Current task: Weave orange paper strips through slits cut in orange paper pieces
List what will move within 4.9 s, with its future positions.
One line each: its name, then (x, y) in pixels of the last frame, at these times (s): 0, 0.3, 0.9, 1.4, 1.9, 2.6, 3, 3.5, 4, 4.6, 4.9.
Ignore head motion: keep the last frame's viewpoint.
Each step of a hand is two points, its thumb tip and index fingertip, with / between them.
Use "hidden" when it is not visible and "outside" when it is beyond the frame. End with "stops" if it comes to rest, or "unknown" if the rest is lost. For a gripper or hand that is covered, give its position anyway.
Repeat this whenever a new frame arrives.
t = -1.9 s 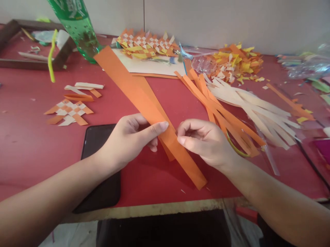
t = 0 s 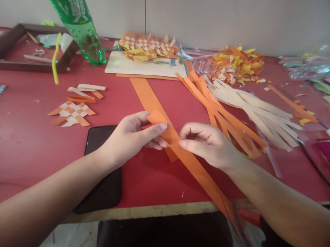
long folded orange paper strip: (196, 169) (206, 168) (220, 189) (219, 187) (204, 181) (190, 158) (157, 122) (162, 127) (111, 89) (175, 148) (186, 145)
left hand: (168, 123)/(163, 124) (167, 123)/(160, 123) (178, 147)/(175, 147) (177, 142)/(174, 144) (159, 116)/(153, 119) (178, 139)/(173, 140) (152, 104)/(143, 114) (175, 134)/(171, 139) (131, 92)/(124, 104) (176, 139)/(172, 148) (173, 130)/(169, 131)
right hand: (179, 141)/(186, 144) (182, 132)/(183, 132) (178, 143)/(181, 144) (177, 143)/(181, 144) (177, 142)/(181, 142) (178, 140)/(183, 142) (179, 139)/(183, 140) (177, 138)/(182, 140) (182, 135)/(186, 137) (186, 122)/(179, 125) (182, 129)/(185, 137)

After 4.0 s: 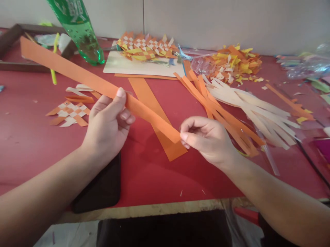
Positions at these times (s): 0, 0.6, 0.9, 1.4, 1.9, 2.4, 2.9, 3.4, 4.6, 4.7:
long folded orange paper strip: (108, 89) (173, 147) (184, 144) (182, 141) (189, 161) (190, 165) (191, 188) (191, 186) stops
left hand: (128, 91)/(121, 104) (174, 138)/(170, 147) (171, 129)/(167, 130) (153, 115)/(151, 103) (168, 136)/(164, 127) (158, 111)/(161, 114) (179, 149)/(171, 146) (177, 144)/(171, 144) (176, 137)/(169, 139) (175, 134)/(168, 136)
right hand: (180, 134)/(183, 136) (183, 122)/(177, 124) (180, 128)/(183, 136) (181, 131)/(185, 139) (182, 129)/(175, 145) (177, 132)/(182, 136) (173, 134)/(173, 134) (172, 137)/(176, 139) (175, 134)/(179, 138) (174, 135)/(176, 137)

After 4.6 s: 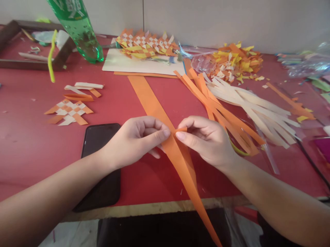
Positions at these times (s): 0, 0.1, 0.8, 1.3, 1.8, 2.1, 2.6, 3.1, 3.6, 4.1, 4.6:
long folded orange paper strip: (190, 184) (191, 183) (188, 180) (183, 175) (178, 168) (180, 166) (176, 160) (176, 159) (173, 156) (174, 158) (173, 153)
narrow orange paper strip: hidden hidden hidden (183, 141) (181, 138) (181, 134) (182, 130) (183, 125) (180, 123) (181, 125) (181, 126)
left hand: (176, 136)/(169, 138) (175, 132)/(168, 135) (176, 134)/(170, 136) (172, 127)/(171, 131) (175, 135)/(172, 134) (172, 127)/(169, 132) (174, 131)/(172, 135) (172, 126)/(171, 130) (173, 134)/(174, 133) (176, 139)/(180, 135) (171, 132)/(175, 127)
right hand: (175, 133)/(179, 136) (174, 133)/(177, 136) (178, 126)/(181, 130) stops

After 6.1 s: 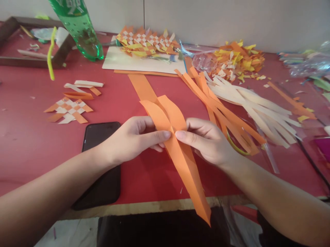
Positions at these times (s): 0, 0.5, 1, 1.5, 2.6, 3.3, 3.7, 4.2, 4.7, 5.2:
long folded orange paper strip: (178, 154) (179, 151) (176, 152) (172, 147) (168, 137) (167, 134) (165, 127) (166, 125) (162, 120) (161, 118)
narrow orange paper strip: (180, 129) (182, 127) (181, 127) (181, 129) (181, 127) (182, 125) (179, 124) (182, 120) (178, 117) (178, 114)
left hand: (175, 140)/(178, 135) (177, 137)/(179, 133) (176, 140)/(179, 136) (177, 141)/(181, 137) (173, 128)/(179, 129) (175, 133)/(181, 134) (177, 139)/(176, 141) (179, 142)/(184, 140) (176, 138)/(181, 132) (178, 143)/(180, 148)
right hand: (174, 133)/(180, 140) (177, 130)/(181, 137) (176, 131)/(178, 137) (177, 133)/(176, 138) (175, 131)/(177, 136) (176, 131)/(179, 136) (177, 131)/(179, 139) (178, 129)/(183, 137) (177, 132)/(187, 139) (182, 125)/(186, 141)

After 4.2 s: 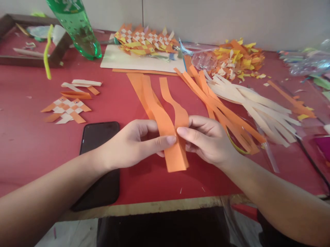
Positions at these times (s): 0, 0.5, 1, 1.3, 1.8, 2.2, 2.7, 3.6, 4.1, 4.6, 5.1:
long folded orange paper strip: (165, 125) (161, 120) (160, 118) (159, 117) (153, 109) (169, 126) (175, 116) (199, 127) (206, 120) (201, 120) (188, 109)
narrow orange paper strip: (181, 119) (177, 117) (177, 114) (176, 112) (172, 91) stops
left hand: (179, 142)/(184, 140) (175, 138)/(180, 132) (178, 143)/(180, 148) (175, 134)/(180, 138) (166, 124)/(162, 136) (184, 175)/(170, 178) (142, 91)/(137, 104) (153, 121)/(153, 118) (149, 121)/(152, 120) (158, 131)/(159, 125) (153, 123)/(155, 122)
right hand: (178, 128)/(182, 137) (177, 131)/(186, 139) (182, 125)/(186, 141) (176, 131)/(187, 141) (209, 136)/(219, 158) (176, 135)/(176, 139) (201, 123)/(208, 136) (164, 130)/(156, 124) (167, 124)/(160, 124) (172, 125)/(163, 126) (174, 134)/(169, 131)

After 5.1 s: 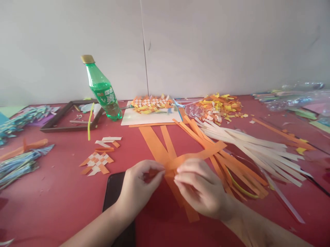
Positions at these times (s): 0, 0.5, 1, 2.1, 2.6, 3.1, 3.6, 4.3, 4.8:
long folded orange paper strip: (187, 159) (194, 169) (194, 167) (194, 166) (192, 162) (191, 160) (190, 166) (188, 168) (191, 164)
left hand: (161, 171)/(163, 170) (169, 178)/(163, 168) (169, 173)/(163, 167) (169, 174)/(166, 174) (168, 170)/(162, 171) (163, 166)/(159, 168) (171, 174)/(164, 168) (172, 176)/(169, 172) (170, 172)/(169, 174)
right hand: (179, 182)/(174, 181) (172, 177)/(172, 176) (173, 172)/(173, 172) (172, 173)/(174, 179) (175, 167)/(178, 174) (179, 164)/(180, 169) (173, 170)/(179, 178) (173, 174)/(176, 182) (175, 170)/(179, 180)

